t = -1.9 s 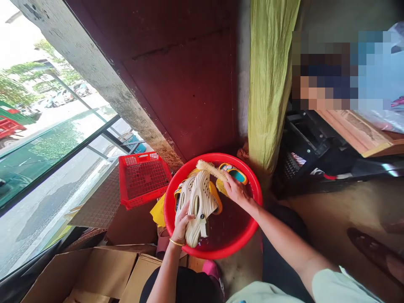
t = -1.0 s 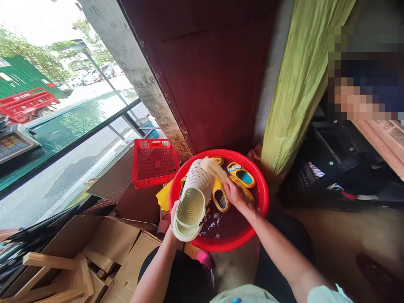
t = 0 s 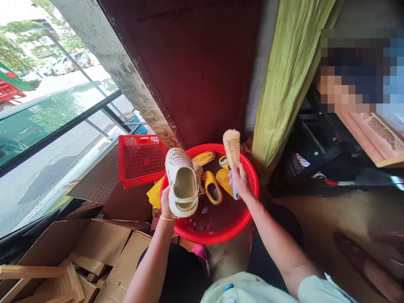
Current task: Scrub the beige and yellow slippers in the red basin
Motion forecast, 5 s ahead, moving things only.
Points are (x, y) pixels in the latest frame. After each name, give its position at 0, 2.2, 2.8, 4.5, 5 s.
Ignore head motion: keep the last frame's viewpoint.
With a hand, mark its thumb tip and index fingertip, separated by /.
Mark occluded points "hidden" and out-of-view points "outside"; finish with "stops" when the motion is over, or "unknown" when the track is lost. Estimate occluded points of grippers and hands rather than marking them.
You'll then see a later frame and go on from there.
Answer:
scrub brush with blue handle: (233, 156) (232, 174) (209, 178) (216, 182) (219, 193)
beige clog slipper: (198, 178) (189, 189) (200, 184) (199, 190) (196, 195)
yellow child's slipper with cartoon upper: (212, 188) (212, 188) (212, 188) (212, 188) (196, 252)
right hand: (233, 166)/(230, 168) (235, 188)/(236, 171) (214, 192)/(218, 177) (225, 197)/(223, 181) (224, 214)/(225, 193)

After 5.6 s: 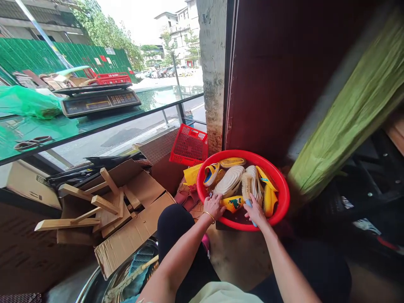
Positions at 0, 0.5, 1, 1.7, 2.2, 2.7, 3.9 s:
scrub brush with blue handle: (247, 189) (247, 189) (248, 190) (247, 188) (247, 189) hidden (241, 167)
yellow child's slipper with cartoon upper: (232, 203) (232, 203) (233, 204) (231, 203) (231, 203) (231, 205) (230, 182)
left hand: (225, 208)/(223, 196) (227, 212)/(223, 201) (226, 211)/(224, 201) (225, 210)/(224, 201) (224, 211)/(223, 201) (220, 209)/(222, 199) (227, 184)/(224, 175)

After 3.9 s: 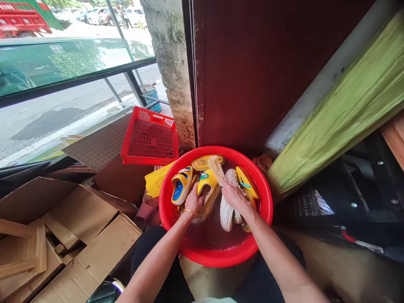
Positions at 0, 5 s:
scrub brush with blue handle: (219, 174) (220, 213)
right hand: (225, 192)/(219, 181) (230, 239)/(222, 218)

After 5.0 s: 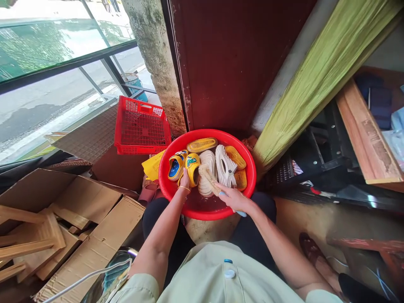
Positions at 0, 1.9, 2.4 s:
scrub brush with blue handle: (211, 180) hidden (206, 155)

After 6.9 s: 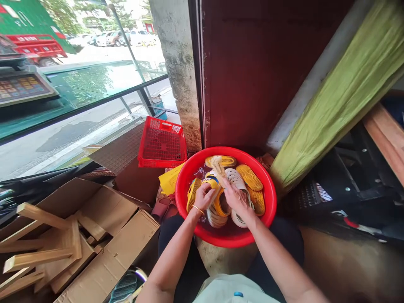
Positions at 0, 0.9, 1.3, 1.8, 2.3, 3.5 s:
scrub brush with blue handle: (220, 173) (223, 190) (218, 171) (232, 167) (232, 174) (209, 173)
yellow child's slipper with cartoon upper: (220, 202) (220, 202) (220, 202) (220, 202) hidden (207, 190)
yellow child's slipper with blue insole: (211, 182) (203, 182) (205, 186) (207, 191) (218, 198) (222, 204)
left hand: (215, 189)/(214, 190) (205, 182)/(207, 181) (200, 180)/(205, 180) (209, 187)/(211, 185) (209, 189)/(210, 184) (205, 187)/(204, 175)
right hand: (226, 191)/(223, 179) (232, 208)/(225, 193) (223, 192)/(219, 179) (234, 186)/(235, 172) (233, 196)/(235, 180) (215, 191)/(213, 178)

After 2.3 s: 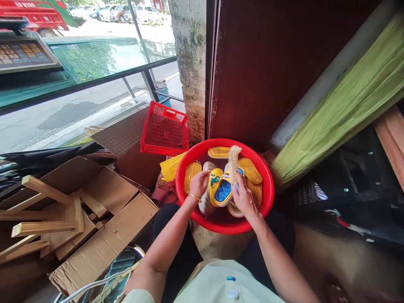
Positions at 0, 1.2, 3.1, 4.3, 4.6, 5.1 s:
scrub brush with blue handle: (234, 167) (212, 164) (213, 186) (224, 174) (226, 172) (233, 138)
yellow child's slipper with cartoon upper: hidden (208, 180) (199, 170) (203, 174) (200, 174) (216, 181)
yellow child's slipper with blue insole: (221, 187) (224, 192) (224, 192) (224, 192) (224, 192) (227, 162)
left hand: (210, 180)/(211, 175) (206, 177)/(207, 166) (194, 165)/(198, 163) (207, 183)/(197, 170) (198, 177)/(194, 167) (209, 168)/(206, 161)
right hand: (234, 188)/(237, 173) (216, 182)/(215, 169) (224, 208)/(216, 191) unknown

